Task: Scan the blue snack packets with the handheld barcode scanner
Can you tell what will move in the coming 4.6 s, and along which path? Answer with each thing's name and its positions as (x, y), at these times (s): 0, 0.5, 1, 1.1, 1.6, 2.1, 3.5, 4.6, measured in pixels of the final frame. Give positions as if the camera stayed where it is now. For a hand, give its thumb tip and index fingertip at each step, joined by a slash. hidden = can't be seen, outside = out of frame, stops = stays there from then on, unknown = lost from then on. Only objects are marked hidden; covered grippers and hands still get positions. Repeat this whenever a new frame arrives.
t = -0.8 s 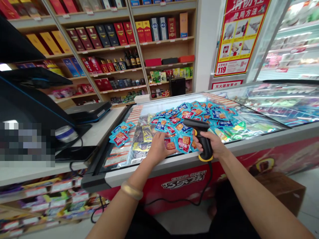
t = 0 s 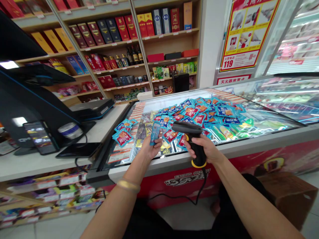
black and yellow barcode scanner: (193, 137) (188, 140) (168, 139) (161, 142) (163, 142) (215, 129) (196, 140) (159, 140)
blue snack packet: (155, 133) (155, 133) (116, 132) hidden hidden hidden hidden hidden
blue snack packet: (188, 141) (188, 141) (188, 141) (188, 141) (188, 141) (188, 141) (165, 129) (125, 134)
left hand: (159, 132)/(159, 131) (158, 135)/(158, 132) (120, 129)/(119, 127) (120, 131)/(114, 128) (130, 132)/(123, 125) (190, 144)/(179, 137) (167, 137)/(164, 133) (131, 135)/(120, 128)
right hand: (190, 140)/(187, 140) (185, 143)/(182, 143) (163, 142)/(163, 143) (157, 143)/(157, 144) (158, 143)/(158, 143) (213, 129)/(207, 129) (192, 144)/(190, 144) (154, 139)/(153, 141)

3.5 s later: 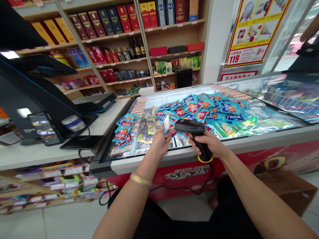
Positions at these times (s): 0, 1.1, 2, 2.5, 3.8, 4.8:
black and yellow barcode scanner: (197, 135) (160, 134) (210, 127) (210, 128) (170, 132) (212, 126)
blue snack packet: (166, 124) (126, 128) hidden hidden hidden hidden
left hand: (169, 132)/(165, 128) (132, 129)/(121, 122) (176, 135)/(173, 125) (166, 124)/(173, 132) (134, 129)/(125, 120) (171, 132)/(173, 117)
right hand: (194, 139)/(191, 139) (156, 134)/(155, 135) (208, 126)/(203, 126) (207, 126)/(203, 126) (166, 133)/(164, 134) (209, 125)/(204, 125)

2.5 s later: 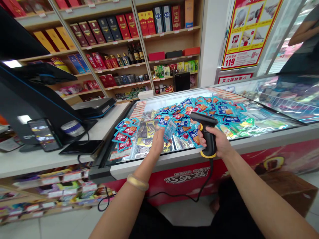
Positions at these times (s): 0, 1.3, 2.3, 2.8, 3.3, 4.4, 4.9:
black and yellow barcode scanner: (208, 130) (168, 135) (210, 129) (214, 129) (209, 132) (172, 134) (166, 138)
blue snack packet: (183, 123) (183, 123) (183, 123) (182, 126) (171, 125) (121, 128) (122, 133)
left hand: (165, 127)/(172, 135) (133, 133)/(124, 124) (170, 135)/(171, 120) (174, 130)/(179, 125) (170, 123)/(167, 129) (132, 132)/(133, 125) (135, 137)/(128, 127)
right hand: (205, 128)/(201, 129) (164, 137)/(163, 137) (206, 128)/(202, 127) (212, 128)/(205, 129) (207, 133)/(202, 134) (168, 135)/(167, 136) (162, 137)/(161, 138)

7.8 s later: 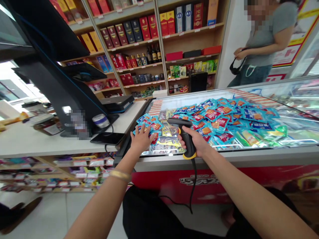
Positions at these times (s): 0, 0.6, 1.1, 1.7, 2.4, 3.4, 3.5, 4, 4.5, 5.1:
black and yellow barcode scanner: (185, 133) (236, 128) (243, 130) (238, 133) (227, 134) (210, 127) (225, 126) (239, 128) stops
blue snack packet: hidden hidden (203, 127) (193, 122) (183, 121) hidden hidden hidden hidden hidden
blue snack packet: hidden hidden hidden (205, 134) (205, 134) (205, 134) (205, 134) (206, 132) (206, 130) (199, 122)
left hand: (154, 135)/(149, 127) (190, 133)/(188, 121) (203, 133)/(204, 130) (187, 121)/(188, 128) (179, 120)/(181, 120) (171, 128)/(168, 118) (186, 130)/(183, 121) (205, 138)/(203, 132) (206, 129)/(205, 130) (192, 121)/(188, 126)
right hand: (179, 127)/(178, 133) (234, 123)/(228, 127) (241, 124)/(234, 128) (235, 130)/(228, 133) (224, 130)/(218, 134) (207, 124)/(203, 127) (223, 122)/(218, 125) (237, 123)/(232, 126) (237, 123)/(231, 126) (235, 124)/(228, 129)

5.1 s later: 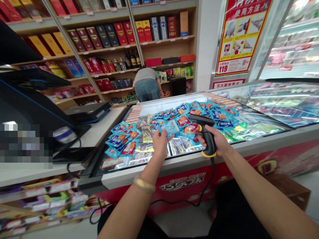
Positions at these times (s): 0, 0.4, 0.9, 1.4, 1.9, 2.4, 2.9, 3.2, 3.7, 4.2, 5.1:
black and yellow barcode scanner: (206, 131) (202, 136) (192, 136) (156, 140) (193, 127) (214, 126) (212, 130) (206, 135) (205, 135) (167, 135) (192, 110)
blue snack packet: (170, 128) (172, 127) (151, 130) hidden hidden hidden hidden hidden hidden hidden hidden
blue snack packet: hidden hidden hidden hidden hidden (190, 128) (181, 124) (172, 120) (173, 121) (122, 127) hidden
left hand: (167, 127)/(165, 132) (170, 129)/(165, 129) (156, 131)/(157, 123) (134, 148)/(127, 134) (141, 134)/(131, 123) (193, 137)/(186, 131) (174, 122)/(179, 129) (166, 120)/(172, 123) (167, 121)/(174, 120) (119, 128)/(123, 121) (159, 121)/(156, 113)
right hand: (203, 127)/(199, 132) (199, 134)/(195, 138) (188, 134)/(186, 138) (151, 137)/(150, 142) (190, 125)/(187, 128) (212, 122)/(208, 125) (211, 127)/(205, 130) (203, 133)/(200, 137) (203, 132)/(201, 136) (162, 132)/(162, 136) (189, 106)/(187, 110)

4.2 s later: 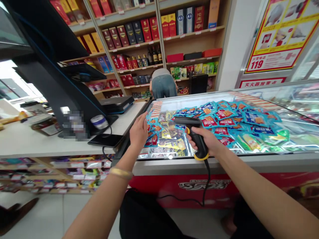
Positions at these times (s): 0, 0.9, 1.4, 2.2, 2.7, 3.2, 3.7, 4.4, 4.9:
black and yellow barcode scanner: (194, 132) (224, 109) (212, 104) (210, 108) (210, 107) (175, 116) (204, 103) (209, 104) (210, 104)
blue snack packet: hidden hidden (180, 112) (183, 103) (179, 100) (144, 121) hidden hidden hidden
blue snack packet: hidden hidden hidden hidden hidden hidden hidden (188, 112) (181, 105)
left hand: (146, 120)/(148, 114) (182, 117)/(180, 109) (183, 114)/(178, 111) (176, 106)/(184, 108) (175, 104)/(178, 101) (147, 122)/(145, 122) (182, 111)/(178, 108) (191, 116)/(187, 110) (177, 107)/(180, 107)
right hand: (190, 129)/(188, 133) (221, 104)/(218, 108) (209, 101)/(208, 105) (207, 105)/(205, 109) (207, 103)/(204, 107) (171, 113)/(169, 117) (201, 100)/(198, 103) (206, 100)/(204, 104) (207, 100)/(205, 105)

